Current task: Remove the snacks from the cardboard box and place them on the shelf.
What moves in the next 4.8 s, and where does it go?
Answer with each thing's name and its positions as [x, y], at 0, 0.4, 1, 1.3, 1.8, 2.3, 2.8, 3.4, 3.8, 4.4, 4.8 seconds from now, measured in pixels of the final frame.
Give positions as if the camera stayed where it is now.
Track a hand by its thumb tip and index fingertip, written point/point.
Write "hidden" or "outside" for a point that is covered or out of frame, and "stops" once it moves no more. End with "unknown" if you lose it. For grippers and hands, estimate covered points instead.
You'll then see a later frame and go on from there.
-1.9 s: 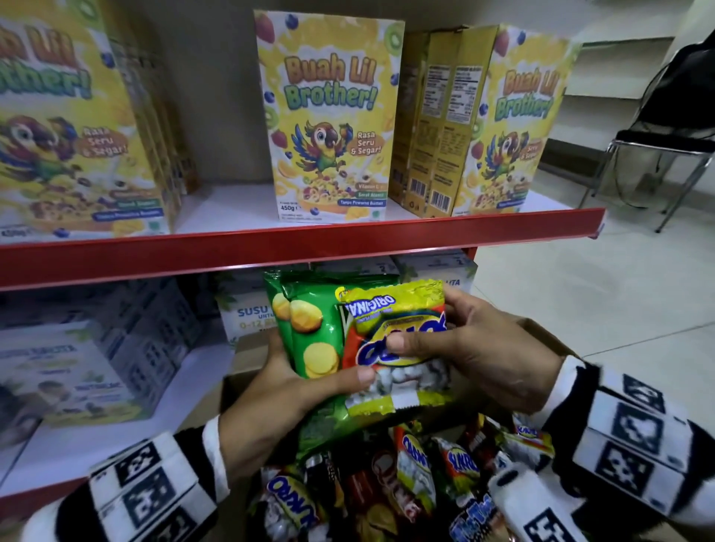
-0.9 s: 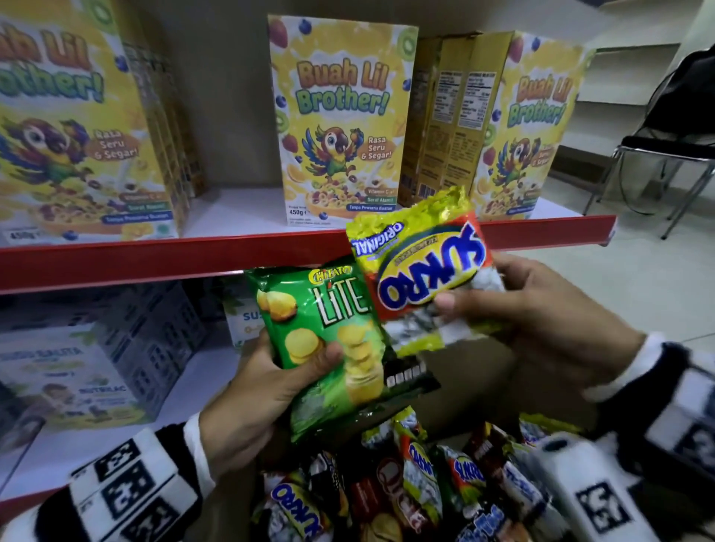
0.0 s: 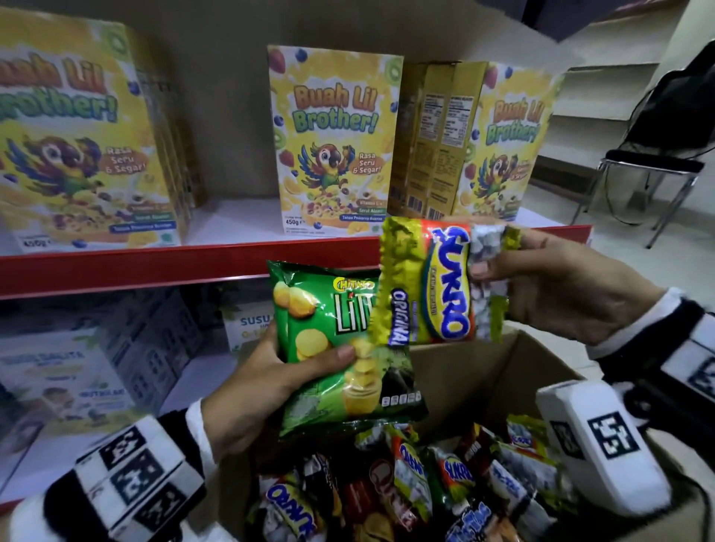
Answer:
green Chitato Lite chip bag: [341, 344] [346, 329] [315, 252] [285, 202] [281, 135] outside hidden hidden hidden hidden hidden
yellow Sukro peanut packet: [441, 282] [440, 300] [413, 244] [390, 194] [369, 130] [390, 38] hidden hidden outside outside outside
left hand: [348, 376]/[332, 314] [356, 358]/[339, 297] [347, 280]/[316, 226] [317, 210]/[303, 178] [307, 152]/[298, 129] outside/[289, 10] unknown
right hand: [481, 276]/[437, 239] [457, 263]/[436, 250] [441, 215]/[431, 199] [423, 199]/[409, 139] [382, 126]/[383, 130] [401, 4]/outside unknown

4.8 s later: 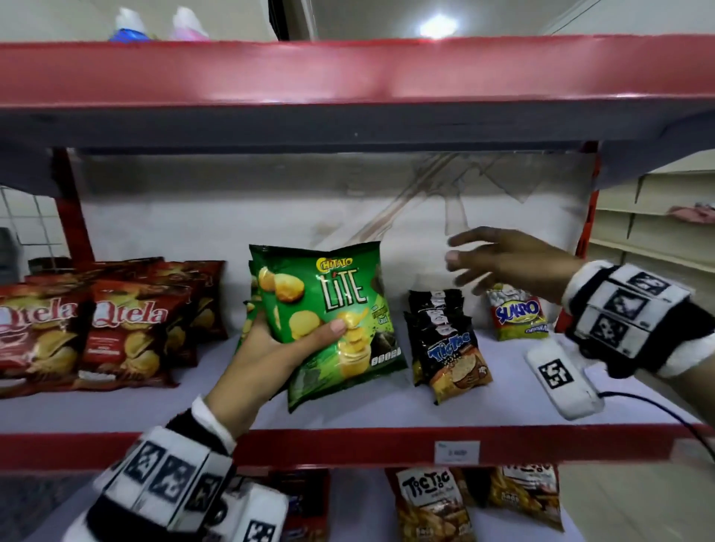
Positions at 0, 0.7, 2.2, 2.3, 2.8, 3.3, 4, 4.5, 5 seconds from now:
green Chitato Lite chip bag: [330, 322] [231, 310] [250, 334] [250, 334] [250, 334] hidden hidden hidden hidden
left hand: [338, 327]/[327, 292] [238, 309]/[235, 288] [242, 428]/[229, 414] [261, 488]/[251, 477] outside outside outside outside outside
right hand: [437, 259]/[436, 242] [323, 345]/[362, 307] [328, 401]/[325, 385] [331, 458]/[331, 440] outside outside outside outside outside

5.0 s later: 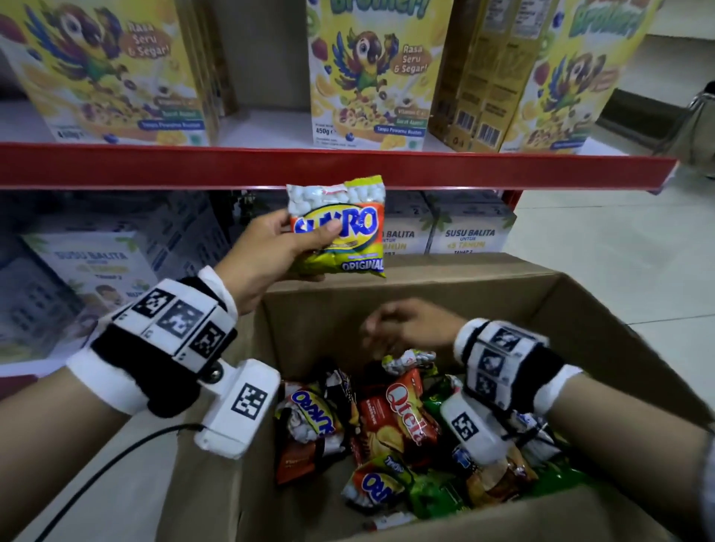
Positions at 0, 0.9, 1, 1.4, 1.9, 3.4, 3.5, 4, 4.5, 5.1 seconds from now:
yellow Sukro peanut packet: [337, 228] [284, 205] [294, 202] [331, 216] [320, 202] [233, 234] [241, 229] [279, 206] [289, 211] [304, 102]
yellow Sukro peanut packet: [312, 412] [373, 299] [401, 262] [400, 241] [391, 250] [297, 245] [310, 245] [321, 213] [317, 224] [352, 128]
black TicTac snack packet: [343, 397] [343, 397] [343, 397] [343, 397] [343, 397] [350, 375] [374, 305] [385, 238] [384, 242] [437, 148]
left hand: [337, 223]/[333, 220] [293, 212]/[294, 199] [303, 211]/[304, 197] [350, 205]/[368, 208] [350, 213]/[354, 204] [287, 247]/[284, 222] [299, 248]/[298, 220] [351, 237]/[360, 214] [362, 253]/[370, 221] [374, 130]/[356, 107]
right hand: [365, 327]/[360, 337] [372, 311]/[367, 288] [396, 276]/[388, 257] [398, 251]/[390, 229] [407, 228]/[397, 216] [345, 377]/[344, 346] [377, 296]/[371, 254] [384, 217]/[390, 191] [390, 229]/[385, 236] [445, 120]/[433, 121]

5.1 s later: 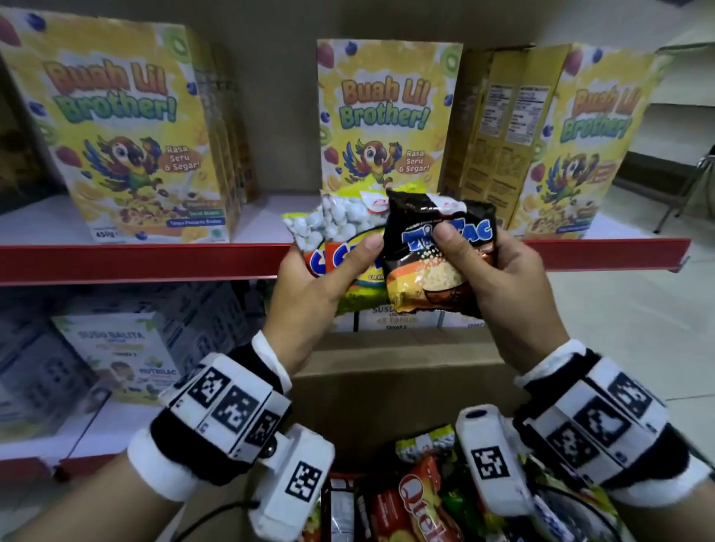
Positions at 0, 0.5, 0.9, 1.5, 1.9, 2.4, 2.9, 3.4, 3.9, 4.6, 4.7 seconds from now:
yellow Sukro peanut packet: [307, 244] outside hidden hidden hidden hidden hidden hidden outside outside outside
yellow Sukro peanut packet: [355, 246] outside hidden hidden hidden hidden hidden hidden hidden hidden hidden
black TicTac snack packet: [439, 254] outside hidden hidden hidden hidden hidden hidden hidden hidden hidden
left hand: [378, 241]/[362, 214] outside unknown
right hand: [444, 230]/[434, 226] outside unknown

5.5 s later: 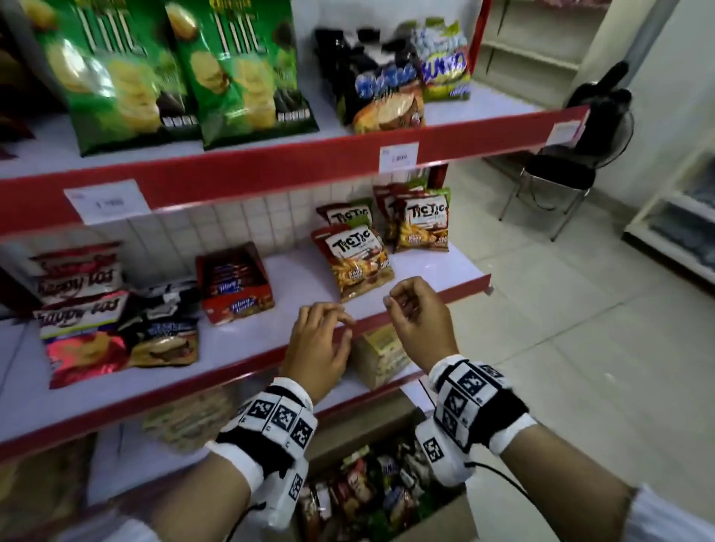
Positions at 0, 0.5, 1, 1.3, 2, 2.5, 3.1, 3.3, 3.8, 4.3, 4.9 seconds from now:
yellow Sukro peanut packet: hidden [360, 455] [360, 455] [360, 455] [363, 443] [365, 457] [385, 444] [386, 443] [387, 444] [403, 437] [386, 442]
red Qtela chip bag: hidden [359, 490] [359, 490] [359, 490] [359, 490] [359, 490] [362, 489] [361, 489] [362, 494] [356, 459] [360, 445]
left hand: [345, 329]/[351, 323] [348, 443]/[350, 443] [347, 467]/[348, 467] [356, 461]/[351, 452] [358, 452]/[357, 443] [358, 454]/[357, 447] [360, 498]/[352, 477] [360, 499]/[354, 475] [364, 496]/[361, 478] [361, 458]/[358, 450] [355, 438]/[359, 433]
right hand: [390, 295]/[395, 294] [395, 401]/[395, 398] [386, 437]/[384, 432] [380, 442]/[380, 438] [380, 444]/[380, 434] [371, 465]/[370, 445] [384, 453]/[387, 440] [384, 452]/[387, 439] [385, 451]/[389, 435] [399, 444]/[402, 430] [386, 453]/[386, 429]

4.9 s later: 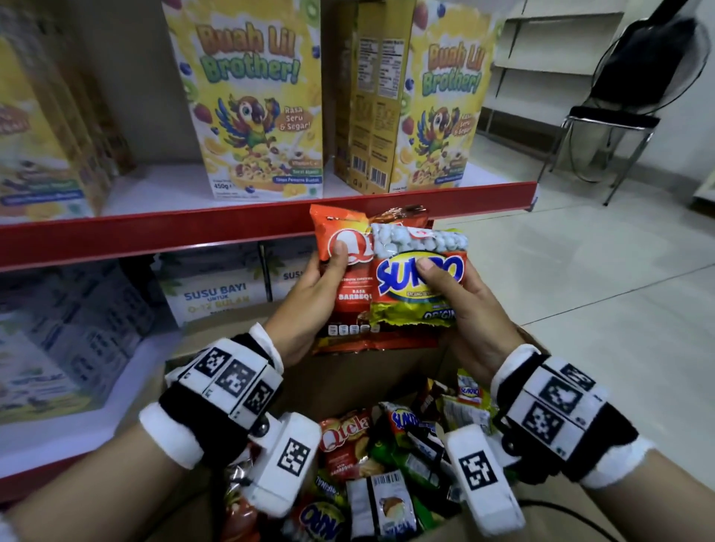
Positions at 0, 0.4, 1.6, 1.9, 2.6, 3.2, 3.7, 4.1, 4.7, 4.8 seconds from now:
yellow Sukro peanut packet: [418, 275] [423, 298] [489, 308] [511, 288] [500, 282] [489, 284] [478, 293] [467, 299] [464, 305] [458, 310]
red Qtela chip bag: [355, 279] [374, 295] [454, 307] [466, 285] [446, 279] [437, 283] [430, 295] [415, 288] [409, 290] [403, 294]
black TicTac snack packet: hidden hidden [447, 430] [455, 381] [383, 290] [373, 286] [358, 263] [354, 288] [361, 293] [354, 296]
left hand: [344, 238]/[354, 239] [354, 255]/[379, 256] [445, 438]/[438, 419] [469, 380]/[457, 368] [405, 299]/[391, 284] [383, 276]/[387, 273] [347, 245]/[350, 250] [340, 249]/[345, 273] [346, 244]/[374, 263] [335, 239]/[368, 261]
right hand: [420, 267]/[418, 248] [425, 289]/[423, 266] [491, 296]/[485, 291] [513, 278]/[492, 285] [502, 277]/[475, 280] [483, 280]/[464, 287] [478, 287]/[458, 296] [464, 286]/[448, 285] [464, 293]/[438, 292] [462, 295]/[437, 293]

